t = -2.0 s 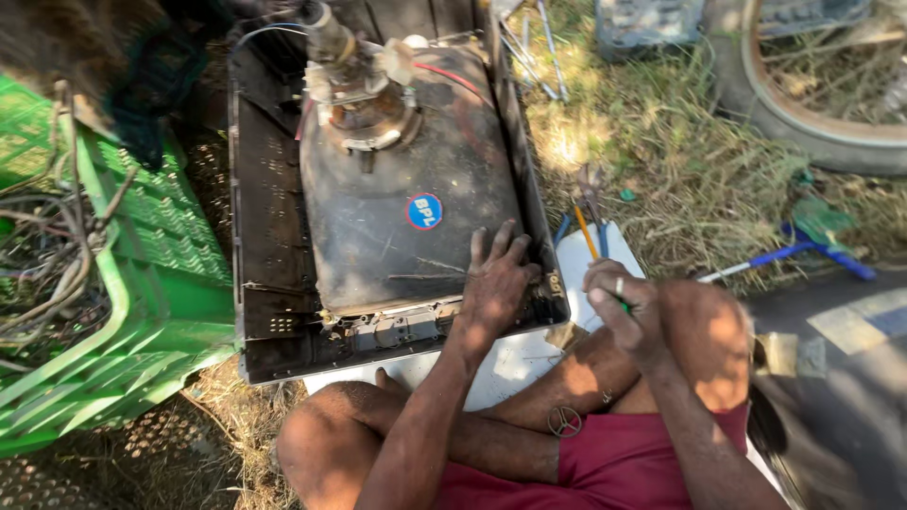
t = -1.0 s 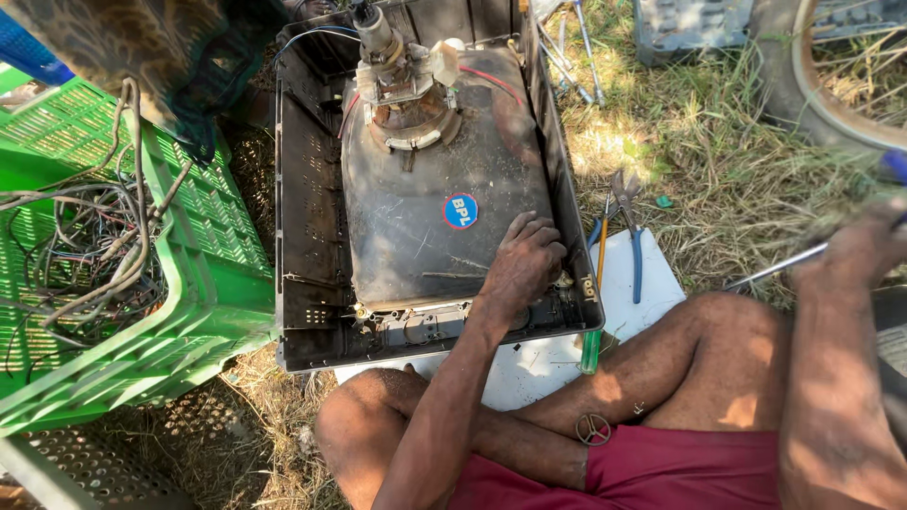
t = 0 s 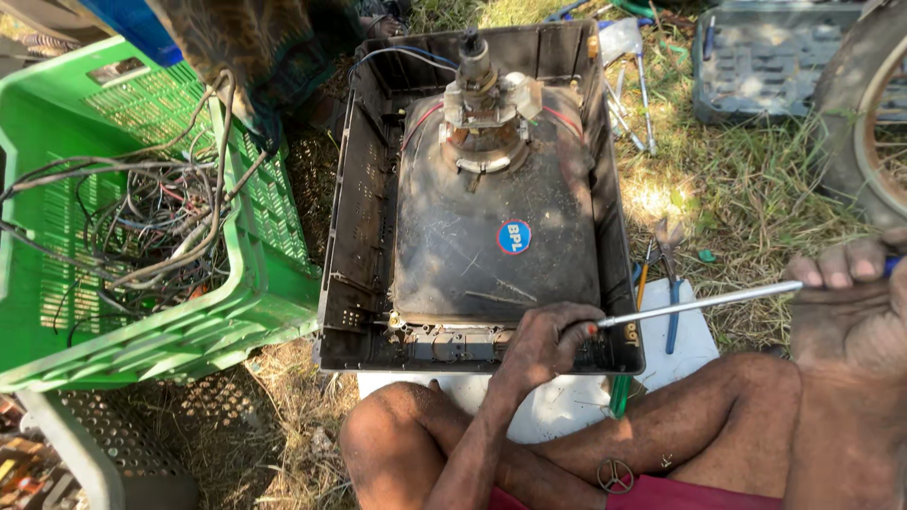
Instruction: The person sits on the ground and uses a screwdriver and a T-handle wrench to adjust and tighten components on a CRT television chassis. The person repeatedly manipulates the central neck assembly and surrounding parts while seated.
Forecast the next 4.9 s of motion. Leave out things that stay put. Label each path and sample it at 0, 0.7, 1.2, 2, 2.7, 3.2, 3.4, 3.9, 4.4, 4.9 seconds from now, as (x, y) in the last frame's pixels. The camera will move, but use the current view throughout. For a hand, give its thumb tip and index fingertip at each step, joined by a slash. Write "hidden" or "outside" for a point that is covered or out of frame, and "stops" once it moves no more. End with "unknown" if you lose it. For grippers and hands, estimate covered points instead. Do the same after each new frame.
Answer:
blue T-handle wrench: (787, 286) (689, 174) (696, 155) stops
left hand: (592, 328)/(600, 310) (573, 354)/(565, 339) (559, 374)/(554, 366) (561, 238)/(571, 215) (570, 232)/(575, 213) (571, 229)/(578, 208) (573, 226)/(581, 202) (584, 211)/(590, 197) (583, 211)/(590, 193) (584, 208)/(590, 190)
right hand: outside/(889, 268) (709, 106)/(714, 111) (612, 181)/(605, 176) (615, 141)/(602, 138) (625, 127)/(627, 114) (648, 146)/(643, 156) (632, 163)/(625, 160) (651, 207)/(643, 221) (647, 226)/(635, 225) (638, 227)/(627, 225)

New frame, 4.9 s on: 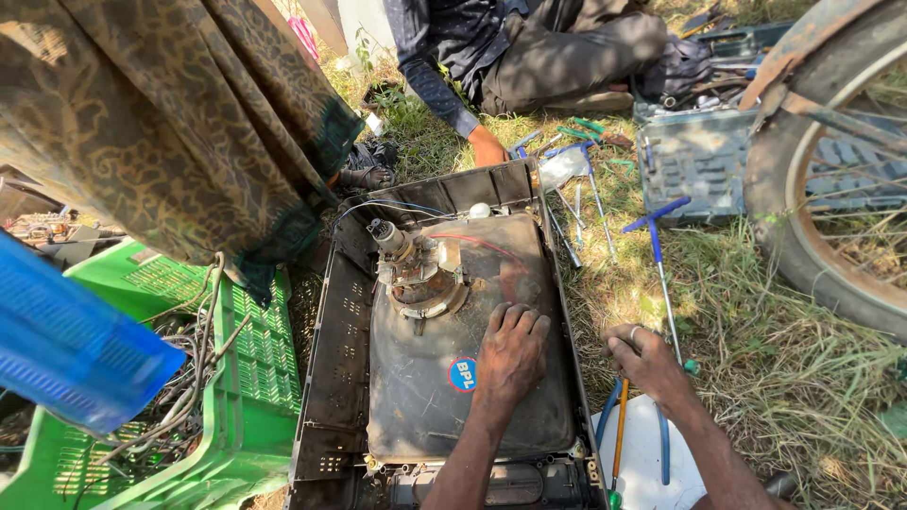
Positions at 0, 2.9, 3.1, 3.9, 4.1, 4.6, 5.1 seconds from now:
blue T-handle wrench: hidden (615, 499) (613, 449) (590, 418) (604, 418) (604, 420) (541, 443)
blue plastic water bottle: (74, 344) outside outside stops
left hand: (542, 337)/(545, 318) outside outside (542, 458)/(528, 384) (546, 436)/(553, 377) (543, 412)/(543, 355) (537, 449)/(508, 433)
right hand: (612, 343)/(604, 339) (598, 428)/(574, 411) (635, 443)/(607, 421) (608, 429)/(594, 414) (612, 423)/(600, 410) (622, 430)/(605, 426) (652, 474)/(673, 388)

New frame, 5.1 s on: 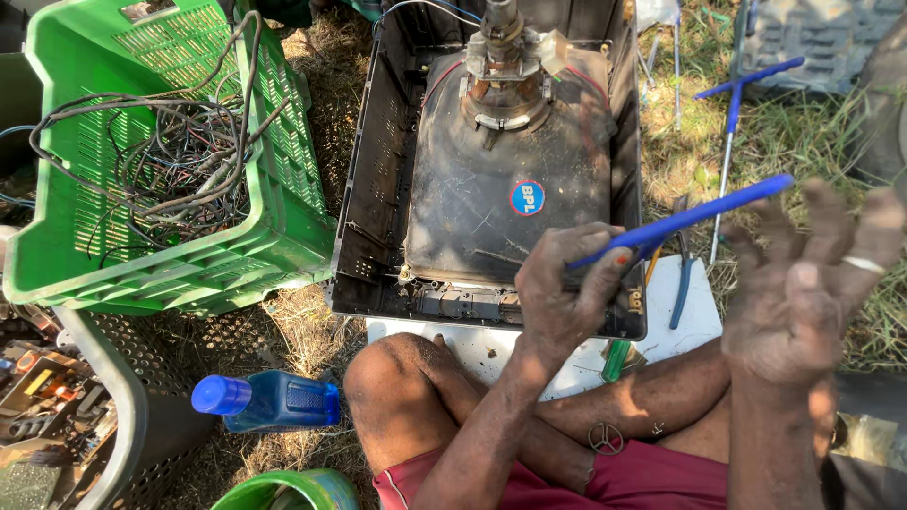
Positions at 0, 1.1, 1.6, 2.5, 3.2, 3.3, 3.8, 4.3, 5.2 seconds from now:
blue T-handle wrench: (638, 252) (700, 295) (672, 250) (709, 257) (672, 260) (685, 300) (679, 249) (718, 264) (647, 261)
left hand: (631, 258)/(603, 240) (720, 221)/(732, 151) (657, 159)/(678, 128) (757, 396)/(804, 358) (676, 269)/(685, 256) (694, 289)/(699, 265) (674, 306)/(686, 291) (694, 293)/(682, 257) (691, 314)/(684, 304)
right hand: (773, 279)/(832, 201) (677, 242)/(646, 174) (709, 326)/(719, 277) (585, 373)/(566, 305) (844, 236)/(823, 194) (804, 148)/(759, 131) (544, 350)/(538, 267) (757, 346)/(753, 279) (548, 374)/(524, 311)

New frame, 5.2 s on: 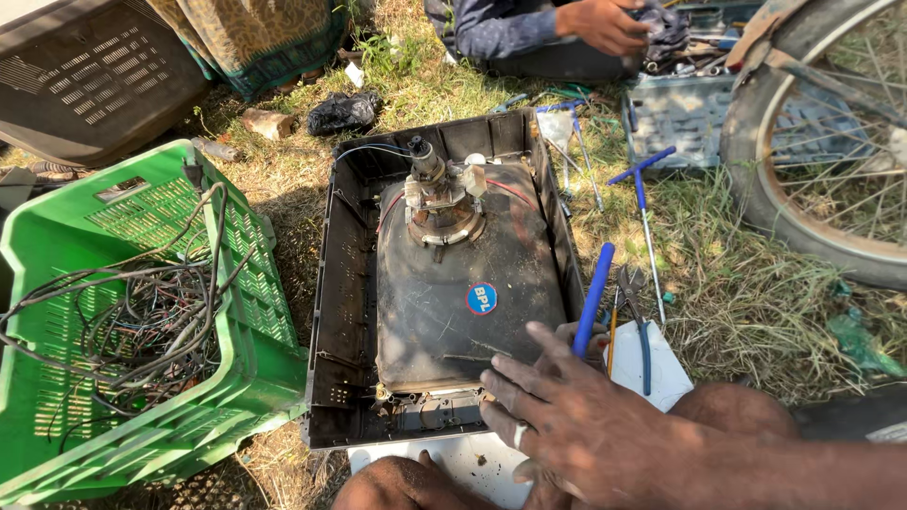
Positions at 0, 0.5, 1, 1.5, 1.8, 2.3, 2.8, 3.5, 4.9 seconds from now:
blue T-handle wrench: (584, 337) (600, 372) (583, 338) (623, 375) (573, 341) (622, 358) (588, 295) (610, 339) (590, 330)
left hand: (637, 377)/(629, 369) (605, 366)/(609, 354) (622, 346)/(616, 335) (624, 373)/(611, 368) (617, 351)/(614, 351) (610, 362)/(615, 350) (600, 300)/(572, 305) (625, 355)/(611, 331) (600, 313)/(577, 323)
right hand: (522, 465)/(487, 407) (683, 281)/(669, 242) (532, 450)/(512, 375) (577, 269)/(558, 240) (531, 469)/(515, 413) (542, 294)/(539, 271) (617, 349)/(603, 312) (598, 268)/(570, 238) (579, 333)/(585, 289)

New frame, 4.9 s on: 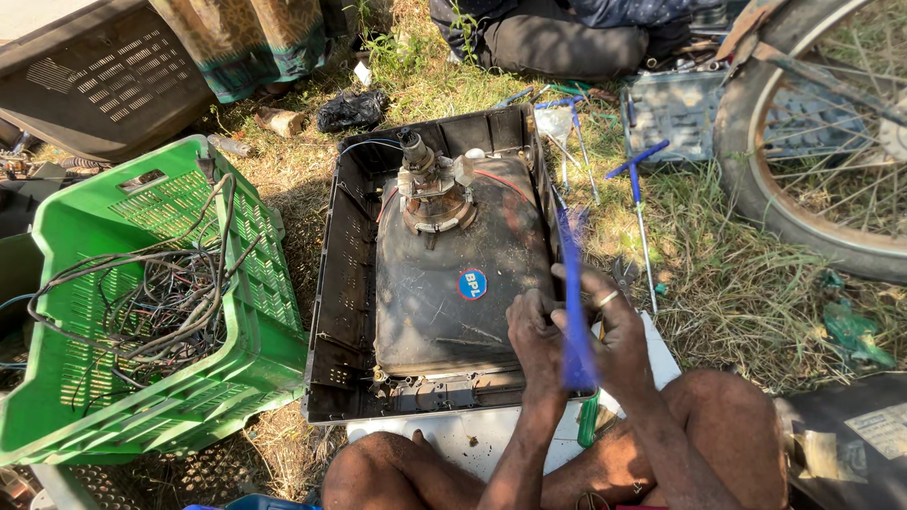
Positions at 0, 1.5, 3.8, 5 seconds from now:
blue T-handle wrench: (570, 315) (604, 288) (397, 301) (338, 325)
left hand: (581, 299)/(559, 308) (591, 331)/(574, 306) (325, 399)/(318, 367) (355, 355)/(342, 339)
right hand: (557, 316)/(565, 275) (581, 293)/(588, 276) (389, 294)/(389, 301) (333, 345)/(319, 342)

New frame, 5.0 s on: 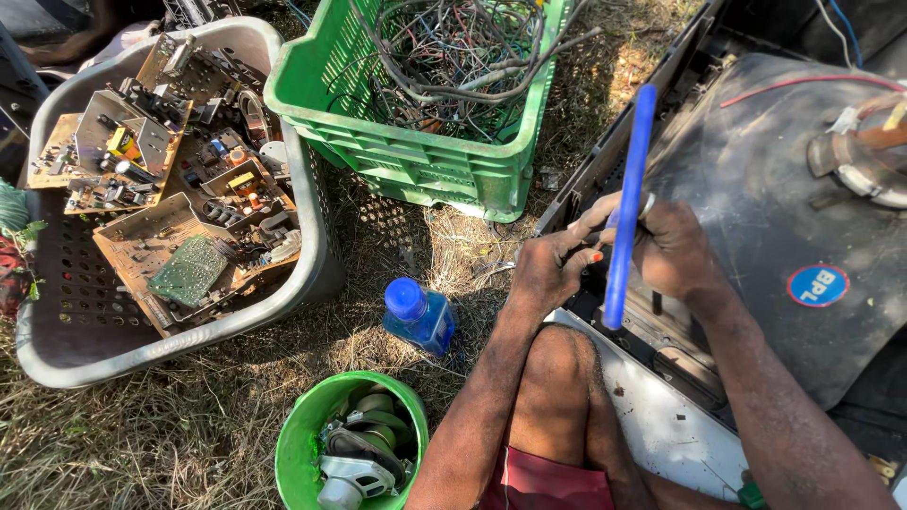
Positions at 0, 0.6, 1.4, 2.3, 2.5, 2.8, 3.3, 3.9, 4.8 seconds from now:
blue T-handle wrench: (618, 220) (619, 214) (630, 130) (634, 207) (605, 233) (651, 235) (635, 278) (690, 157) (605, 195)
left hand: (598, 257)/(597, 232) (609, 244)/(616, 233) (622, 43)/(661, 18) (758, 223)/(758, 150) (732, 242)/(710, 169) (568, 175)/(594, 143) (616, 332)/(616, 300) (620, 260)/(624, 235) (632, 226)/(641, 204)
right hand: (607, 242)/(598, 228) (656, 196)/(640, 154) (586, 221)/(644, 153) (490, 311)/(495, 282) (510, 322)/(499, 291) (556, 368)/(526, 306) (649, 102)/(685, 46) (614, 287)/(638, 176) (556, 315)/(539, 214)

